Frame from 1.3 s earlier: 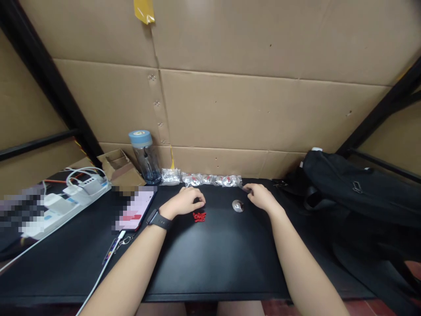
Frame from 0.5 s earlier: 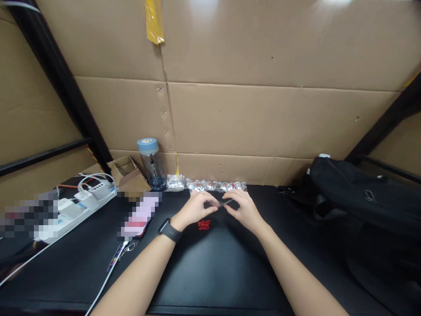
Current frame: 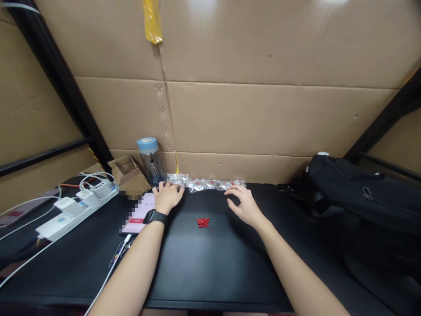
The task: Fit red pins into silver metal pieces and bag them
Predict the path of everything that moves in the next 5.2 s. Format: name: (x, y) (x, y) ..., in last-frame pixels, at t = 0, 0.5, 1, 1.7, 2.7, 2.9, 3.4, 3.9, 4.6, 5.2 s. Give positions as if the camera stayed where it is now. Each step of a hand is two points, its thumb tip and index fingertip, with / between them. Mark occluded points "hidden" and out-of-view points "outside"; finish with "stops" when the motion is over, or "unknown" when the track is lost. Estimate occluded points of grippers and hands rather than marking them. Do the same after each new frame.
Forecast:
small clear plastic bag: (195, 186) (195, 186) (195, 186) (201, 191) (220, 209) (224, 203) (225, 199) (225, 203) (223, 201) (222, 200)
left hand: (183, 186)/(180, 189) (185, 188)/(180, 189) (197, 195)/(203, 185) (203, 198)/(203, 192) (218, 197)/(218, 198) (216, 197)/(219, 197) (220, 199)/(220, 189) (220, 212)/(220, 194) (217, 196)/(219, 196) (216, 195)/(216, 186)
right hand: (230, 200)/(225, 197) (230, 202)/(225, 198) (229, 203)/(225, 199) (228, 204)/(224, 201) (227, 197)/(224, 200) (231, 195)/(228, 195) (233, 190)/(232, 190) (233, 192)/(234, 192) (232, 191)/(231, 192) (227, 196)/(228, 194)

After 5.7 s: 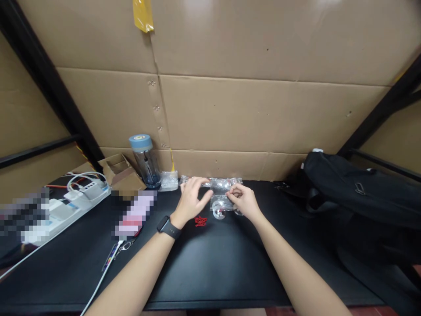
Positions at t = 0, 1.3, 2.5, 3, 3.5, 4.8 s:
small clear plastic bag: (220, 199) (170, 177) hidden hidden hidden hidden
round silver metal piece: (219, 205) (223, 209) (223, 197) (237, 203) hidden hidden
round silver metal piece: (219, 213) (219, 213) (219, 213) (219, 213) (221, 211) (239, 207)
small red pin: hidden hidden (220, 197) (203, 212) hidden (200, 212)
left hand: (212, 192)/(210, 182) (178, 185)/(183, 182) (218, 203)/(219, 202) (198, 212)/(199, 213) (213, 210)/(215, 211) (191, 192)/(194, 182)
right hand: (226, 193)/(230, 195) (221, 221)/(219, 210) (220, 210)/(220, 193) (241, 209)/(236, 201) (224, 218)/(218, 208) (240, 214)/(235, 203)

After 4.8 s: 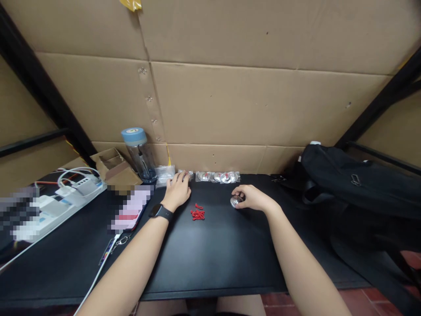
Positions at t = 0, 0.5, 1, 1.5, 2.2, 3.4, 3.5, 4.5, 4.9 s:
small clear plastic bag: (187, 176) (190, 183) (209, 195) (215, 195) (218, 191) (167, 171) (167, 174) hidden hidden
left hand: (187, 187)/(191, 176) (185, 189)/(191, 182) (207, 187)/(209, 188) (213, 187)/(212, 184) (213, 189)/(216, 188) (168, 176)/(173, 174) (164, 180)/(168, 177) (196, 189)/(202, 189) (198, 191)/(203, 191)
right hand: (237, 207)/(232, 197) (233, 201)/(230, 194) (220, 194)/(218, 186) (222, 187)/(218, 189) (226, 183)/(222, 183) (215, 201)/(212, 190) (214, 202)/(211, 191) (220, 213)/(217, 204) (218, 213)/(215, 203)

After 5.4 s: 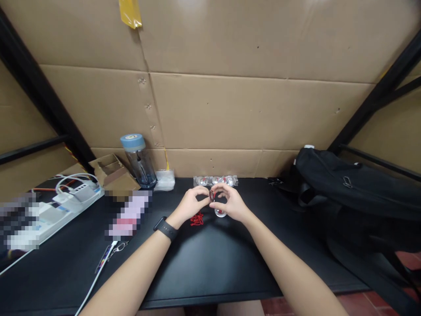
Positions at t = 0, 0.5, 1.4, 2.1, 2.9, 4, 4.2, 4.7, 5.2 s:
small clear plastic bag: (201, 181) (201, 181) (201, 181) (201, 181) (201, 181) (208, 193) (211, 188) (199, 188) (193, 175)
round silver metal piece: (215, 195) (231, 199) hidden hidden hidden hidden hidden hidden hidden
round silver metal piece: (220, 211) (220, 211) (217, 209) (216, 200) (233, 204) (234, 206) (234, 206) hidden hidden
small red pin: (212, 197) (199, 210) hidden hidden hidden hidden hidden hidden hidden
small red pin: hidden (222, 211) (219, 210) (213, 201) (195, 212) hidden hidden hidden hidden
left hand: (213, 198)/(213, 198) (198, 210)/(196, 210) (206, 207)/(209, 208) (212, 204)/(209, 206) (193, 206)/(195, 210) (196, 202)/(200, 202) (200, 196)/(203, 191) (198, 185)/(193, 174) (192, 186)/(195, 187)
right hand: (211, 206)/(212, 190) (231, 206)/(226, 193) (221, 217)/(217, 213) (211, 210)/(211, 197) (236, 212)/(230, 202) (213, 183)/(212, 185) (218, 174)/(219, 178) (204, 189)/(209, 177) (206, 182)/(208, 176)

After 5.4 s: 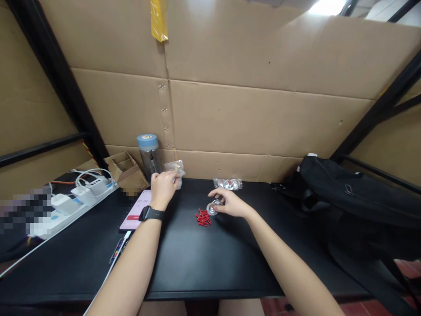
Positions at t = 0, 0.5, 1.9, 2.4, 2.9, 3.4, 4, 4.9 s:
round silver metal piece: (216, 205) (214, 207) (239, 205) (239, 207) hidden hidden hidden hidden
round silver metal piece: (211, 209) (211, 209) (211, 209) (219, 204) (223, 197) (232, 196) (240, 205) (240, 207)
small red pin: hidden hidden (218, 206) (218, 205) (220, 197) (217, 197) (203, 211) hidden
left hand: (177, 178)/(180, 178) (180, 183)/(177, 182) (207, 209)/(212, 208) (217, 206)/(216, 207) (218, 198)/(218, 199) (214, 196)/(213, 198) (200, 211)/(201, 212) (204, 204)/(205, 207)
right hand: (215, 208)/(209, 197) (214, 212)/(206, 204) (242, 212)/(234, 202) (242, 207)/(236, 199) (221, 208)/(218, 194) (228, 209)/(225, 195) (237, 199)/(235, 193) (220, 201)/(222, 198)

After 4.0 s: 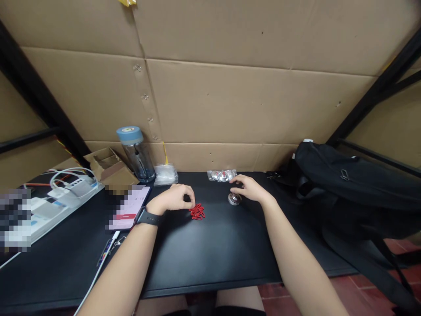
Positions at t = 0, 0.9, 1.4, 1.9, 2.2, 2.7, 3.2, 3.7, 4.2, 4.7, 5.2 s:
small clear plastic bag: (217, 176) (214, 184) (213, 197) (210, 186) (207, 181) (204, 176) (164, 173) hidden hidden hidden hidden
round silver metal piece: hidden hidden hidden (208, 194) (206, 192) (209, 197) (207, 200) (213, 186) (214, 188) (234, 187) (234, 197)
small red pin: hidden hidden hidden hidden hidden hidden hidden (212, 187) (209, 189) (198, 205) (195, 206)
left hand: (193, 206)/(194, 206) (197, 198)/(199, 201) (203, 198)/(205, 196) (206, 185)/(207, 178) (200, 182)/(198, 176) (203, 186)/(209, 184) (167, 186)/(171, 180) (198, 188)/(201, 186) (207, 191)/(207, 192) (197, 203)/(197, 206) (192, 205)/(193, 209)
right hand: (232, 191)/(229, 184) (215, 193)/(216, 190) (214, 184)/(214, 186) (215, 174)/(213, 170) (211, 185)/(214, 174) (210, 183)/(209, 180) (207, 208)/(200, 197) (209, 192)/(208, 180) (210, 194)/(209, 180) (235, 194)/(229, 185) (235, 204)/(229, 192)

